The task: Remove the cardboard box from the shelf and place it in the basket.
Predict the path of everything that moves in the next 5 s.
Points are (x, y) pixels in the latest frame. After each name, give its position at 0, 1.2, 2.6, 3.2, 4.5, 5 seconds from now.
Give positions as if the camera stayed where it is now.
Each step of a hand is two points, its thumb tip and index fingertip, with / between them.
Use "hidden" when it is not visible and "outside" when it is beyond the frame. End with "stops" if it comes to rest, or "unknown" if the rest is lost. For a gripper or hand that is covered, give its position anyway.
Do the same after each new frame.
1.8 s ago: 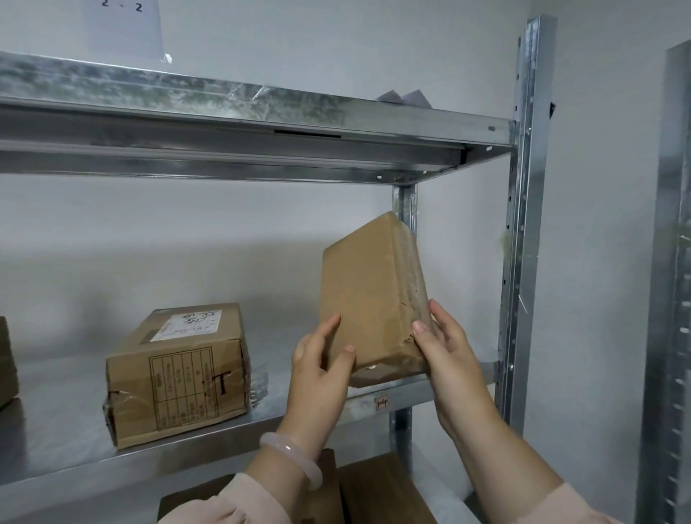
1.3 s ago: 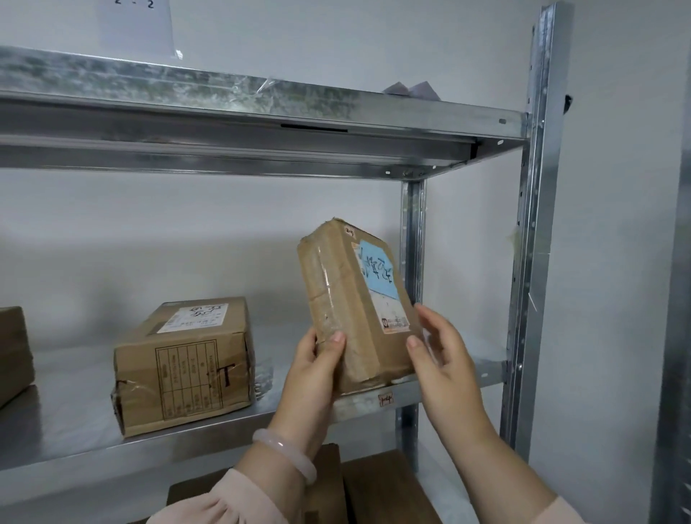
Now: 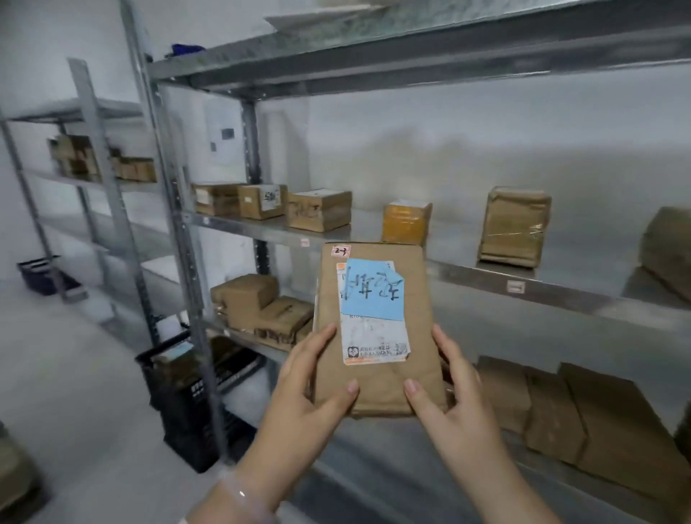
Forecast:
flat cardboard box with blue note: (375, 327) (120, 321) (192, 362) stops
small cardboard box with blue note and white label: hidden (187, 274) hidden hidden (216, 276) (198, 240)
left hand: (356, 387)/(335, 324) (102, 342)/(96, 318) (178, 368)/(188, 357) (159, 321)/(172, 312) (226, 295)/(228, 285) (211, 261)/(215, 246)
right hand: (403, 388)/(431, 331) (134, 331)/(147, 305) (164, 359)/(179, 342) (150, 332)/(166, 315) (217, 292)/(222, 274) (217, 276)/(229, 262)

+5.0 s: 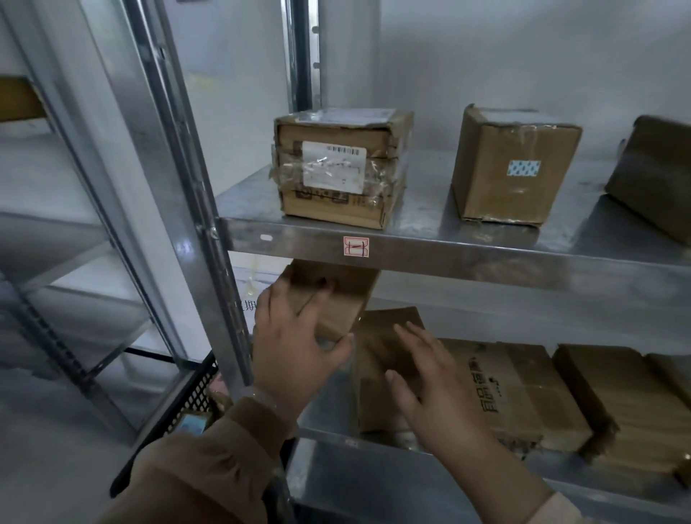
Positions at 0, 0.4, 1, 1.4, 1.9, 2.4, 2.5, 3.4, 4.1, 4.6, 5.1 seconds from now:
small cardboard box with blue note and white label: (329, 297) (354, 326) (358, 340) (316, 400) (174, 512) (185, 458) (198, 449) (227, 457) stops
cube cardboard box with white numbered label: (387, 365) (387, 365) (387, 365) (387, 365) (387, 365) (387, 365) (387, 365) (387, 365) (393, 364) (383, 356) (363, 334)
left hand: (349, 332)/(329, 286) (305, 327)/(337, 325) (337, 378)/(322, 336) (279, 439)/(290, 386) outside/(151, 502) (166, 476)/(173, 445) (181, 465)/(189, 436) (220, 460)/(242, 413) (367, 371)/(357, 338) (369, 358)/(347, 334) (335, 359)/(327, 334)
right hand: (388, 372)/(394, 324) (399, 340)/(404, 302) (352, 398)/(375, 335) (293, 464)/(332, 401) outside/(186, 515) outside/(204, 489) outside/(217, 491) (257, 463)/(284, 412) (405, 362)/(434, 340) (425, 354)/(426, 341) (409, 363)/(405, 338)

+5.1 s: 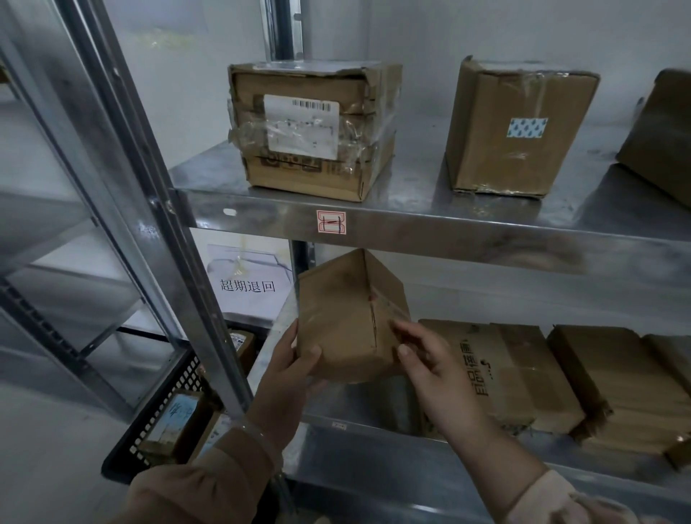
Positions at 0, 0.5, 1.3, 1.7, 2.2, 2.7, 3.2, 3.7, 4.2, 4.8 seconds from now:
cube cardboard box with white numbered label: (352, 316) (355, 336) (338, 331) (334, 331) stops
printed cardboard box with blue note: (480, 373) (480, 373) (480, 373) (480, 373) (462, 377) (480, 348) (488, 364) (471, 392) (366, 510) (118, 516)
left hand: (319, 344)/(310, 317) (310, 325)/(315, 321) (320, 324)/(319, 312) (323, 310)/(310, 288) (451, 389)/(438, 354) (467, 362)/(443, 342) (454, 363)/(440, 340) (437, 403)/(427, 348) outside/(328, 463) outside/(91, 484)
right hand: (396, 348)/(392, 322) (366, 375)/(419, 299) (362, 344)/(377, 306) (410, 336)/(425, 301) (484, 392)/(506, 365) (554, 369)/(528, 363) (575, 376)/(538, 369) (510, 419)/(536, 384) outside/(434, 508) outside/(164, 484)

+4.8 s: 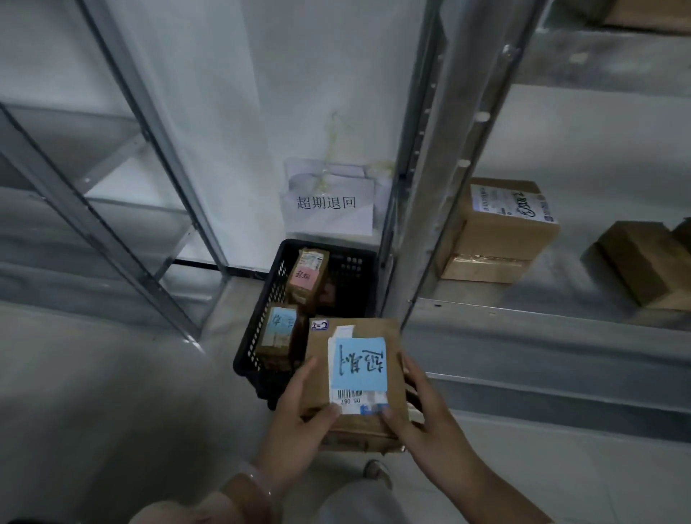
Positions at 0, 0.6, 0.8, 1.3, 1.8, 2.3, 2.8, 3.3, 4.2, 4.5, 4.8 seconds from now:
printed cardboard box with blue note: (355, 380) (278, 316) (278, 314) (278, 318) (285, 322) stops
slim cardboard box with white numbered label: (646, 265) (646, 265) (646, 265) (646, 265) (646, 265) (646, 265) (646, 265) (646, 265) (600, 253) (595, 255) (595, 262)
left hand: (337, 408)/(321, 358) (264, 330)/(252, 304) (265, 325)/(258, 302) (270, 332)/(266, 305) (365, 345)/(382, 312) outside outside outside (641, 254)/(613, 243) (608, 252)/(607, 241) (599, 260)/(600, 252)
right hand: (381, 407)/(401, 351) (318, 325)/(322, 299) (315, 320)/(317, 293) (305, 327)/(319, 301) (385, 355)/(417, 315) outside outside outside (683, 265)/(674, 235) (661, 273)/(648, 256) outside

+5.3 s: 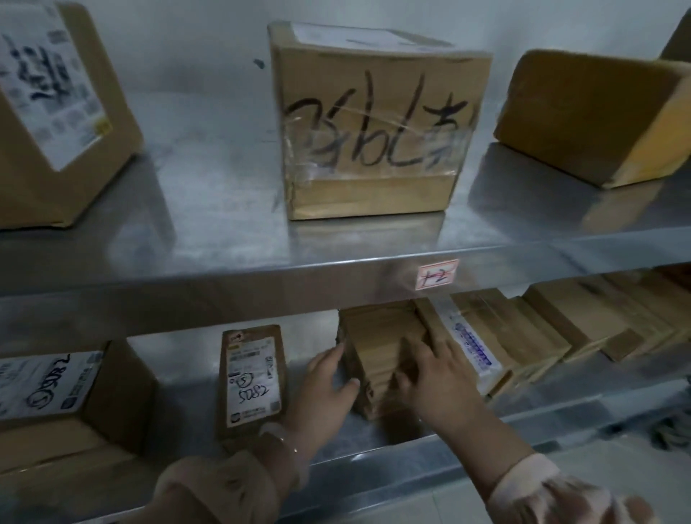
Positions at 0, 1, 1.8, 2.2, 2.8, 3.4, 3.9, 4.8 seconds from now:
worn cardboard box with pink note: (383, 351) (367, 348) (341, 368) outside outside outside outside (56, 448)
left hand: (356, 374)/(343, 334) (360, 342)/(363, 336) (330, 413)/(302, 372) outside outside outside outside (42, 465)/(52, 433)
right hand: (396, 370)/(409, 330) (398, 353)/(382, 322) (374, 407)/(373, 353) outside/(233, 478) outside outside outside outside

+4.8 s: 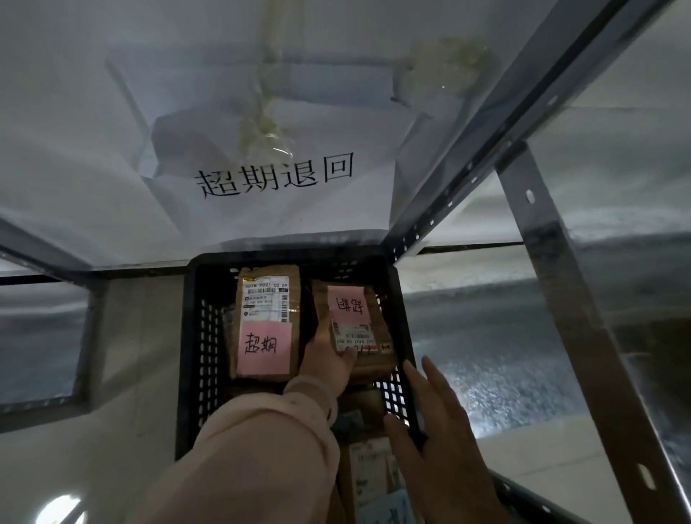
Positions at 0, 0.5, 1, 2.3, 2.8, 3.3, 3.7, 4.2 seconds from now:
worn cardboard box with pink note: (353, 327) (354, 341) (354, 341) hidden hidden hidden hidden hidden
left hand: (353, 348)/(334, 307) (369, 415)/(351, 347) unknown
right hand: (384, 414)/(407, 361) outside/(454, 438) unknown

